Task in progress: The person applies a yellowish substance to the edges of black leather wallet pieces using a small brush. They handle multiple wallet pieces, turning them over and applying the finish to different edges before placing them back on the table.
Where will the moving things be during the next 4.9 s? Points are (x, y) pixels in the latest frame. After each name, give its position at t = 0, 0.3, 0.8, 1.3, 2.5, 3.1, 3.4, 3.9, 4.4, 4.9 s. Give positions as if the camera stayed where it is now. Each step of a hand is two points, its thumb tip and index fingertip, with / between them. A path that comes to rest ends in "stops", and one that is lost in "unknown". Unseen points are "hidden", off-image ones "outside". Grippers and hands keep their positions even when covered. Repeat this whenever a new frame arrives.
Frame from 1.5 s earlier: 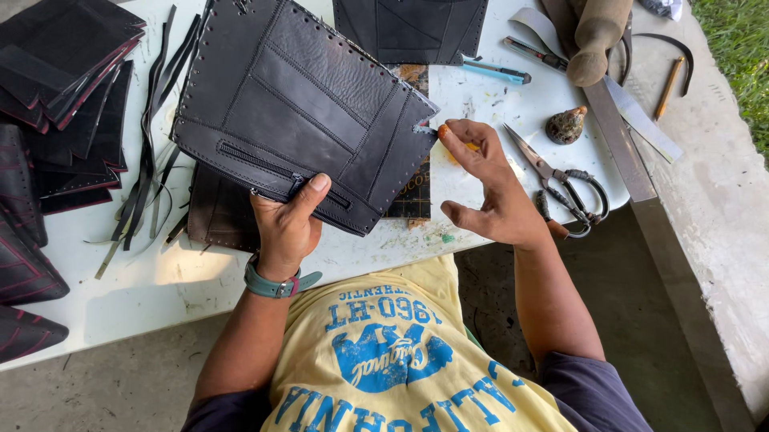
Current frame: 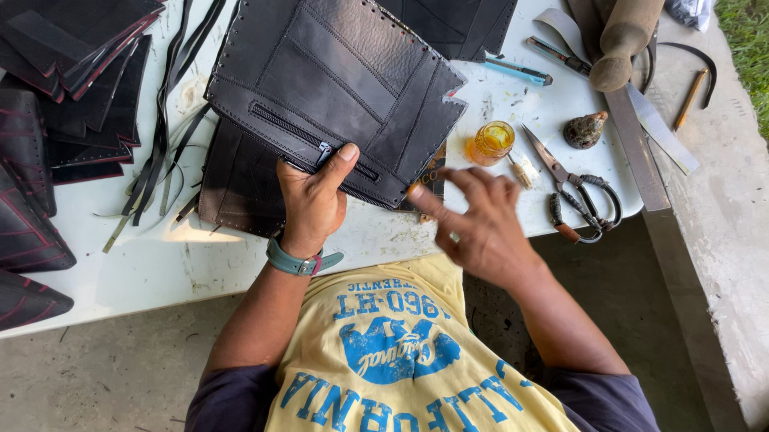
black leather wallet piece: (336, 96) (337, 96) (382, 87) (401, 113) (365, 144) (403, 206) (403, 205) (399, 196) (384, 152) (391, 171)
left hand: (351, 148)/(344, 138) (353, 149)/(349, 141) (369, 137)/(356, 98) (365, 194)/(380, 161) (352, 114)/(364, 54) (418, 178)/(448, 147) (419, 175)/(449, 140) (405, 155)/(437, 113) (355, 114)/(370, 77) (368, 162)/(372, 141)
right hand: (442, 226)/(408, 191) (443, 220)/(412, 195) (442, 171)/(423, 144) (437, 93)/outside (503, 174)/(500, 147) (517, 162)/(482, 121) (508, 167)/(493, 141) (515, 176)/(496, 139) (513, 170)/(511, 141) (500, 171)/(506, 147)

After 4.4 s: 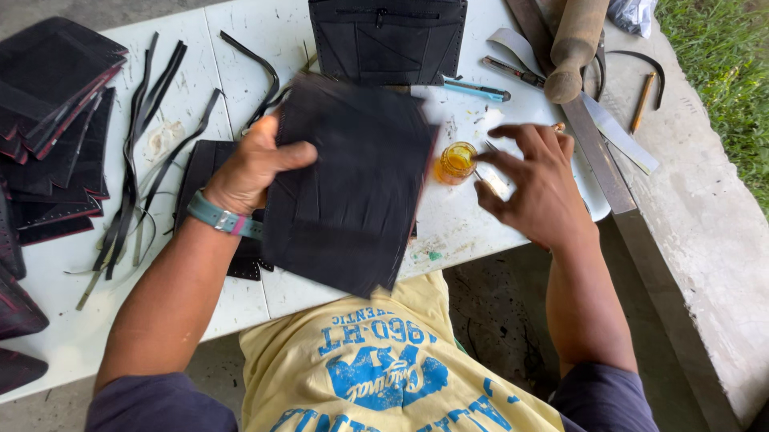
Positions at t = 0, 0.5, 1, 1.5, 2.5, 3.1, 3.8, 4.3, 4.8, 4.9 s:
black leather wallet piece: (348, 186) (359, 202) (375, 213) (371, 213) (368, 212) (364, 211) (344, 211) (369, 227) (362, 217) (355, 212)
left hand: (315, 153)/(328, 114) (335, 195)/(338, 174) (346, 203)/(351, 180) (345, 205)/(350, 180) (343, 205)/(348, 181) (340, 204)/(343, 178) (316, 207)/(320, 182) (341, 218)/(351, 199) (333, 214)/(341, 191) (329, 210)/(337, 188)
right hand: (478, 191)/(473, 163) (470, 190)/(473, 166) (469, 212)/(448, 138) (455, 205)/(432, 148) (450, 184)/(435, 144) (460, 181)/(448, 143) (481, 197)/(482, 173) (483, 206)/(454, 154) (461, 232)/(438, 188) (459, 243)/(435, 204)

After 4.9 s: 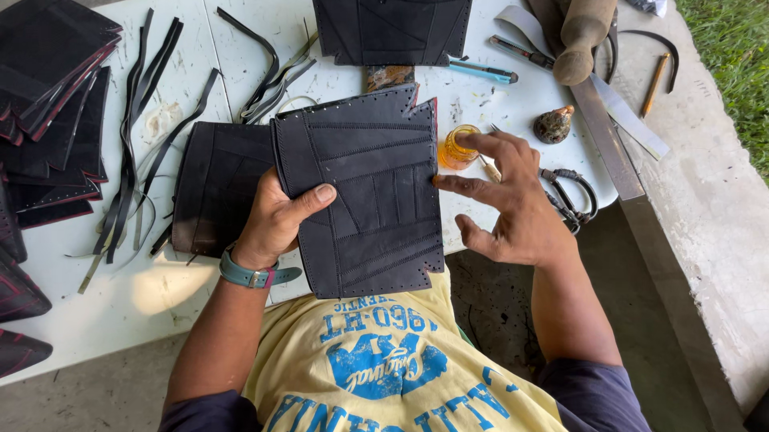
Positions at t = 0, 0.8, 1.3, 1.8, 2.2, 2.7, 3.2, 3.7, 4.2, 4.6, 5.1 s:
black leather wallet piece: (358, 194) (336, 164) (331, 153) (304, 140) (308, 137) (316, 134) (316, 135) (317, 136) (320, 136) (313, 132) (304, 124)
left hand: (330, 193)/(339, 170) (321, 196)/(322, 168) (319, 191)/(318, 161) (282, 185)/(272, 145) (309, 191)/(298, 165) (316, 192)/(305, 167) (318, 193)/(305, 167) (323, 194)/(314, 175) (323, 193)/(311, 169) (316, 192)/(301, 167) (312, 185)/(303, 159)
right hand: (464, 226)/(440, 186) (464, 175)/(460, 150) (447, 196)/(425, 150) (463, 191)/(456, 164) (447, 175)/(458, 150) (470, 228)/(457, 160) (458, 223)/(446, 158) (452, 219)/(431, 166) (448, 201)/(436, 162) (455, 199)/(442, 159) (469, 169)/(470, 144)

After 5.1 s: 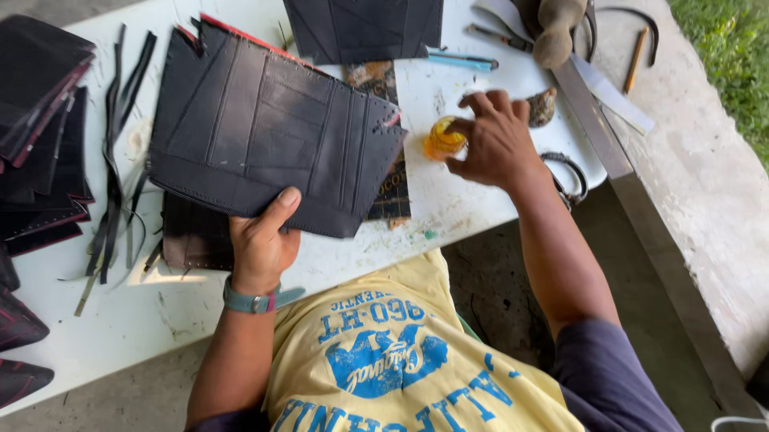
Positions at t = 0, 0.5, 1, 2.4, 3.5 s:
black leather wallet piece: (276, 130) (293, 125) (286, 124) (289, 114) (299, 110)
left hand: (290, 191)/(279, 165) (305, 184)/(288, 153) (300, 181)/(281, 153) (304, 165)/(287, 141) (310, 155)/(294, 135)
right hand: (451, 161)/(450, 136) (470, 208)/(459, 160) (437, 204)/(424, 158) (419, 215)/(395, 170) (429, 219)/(387, 192)

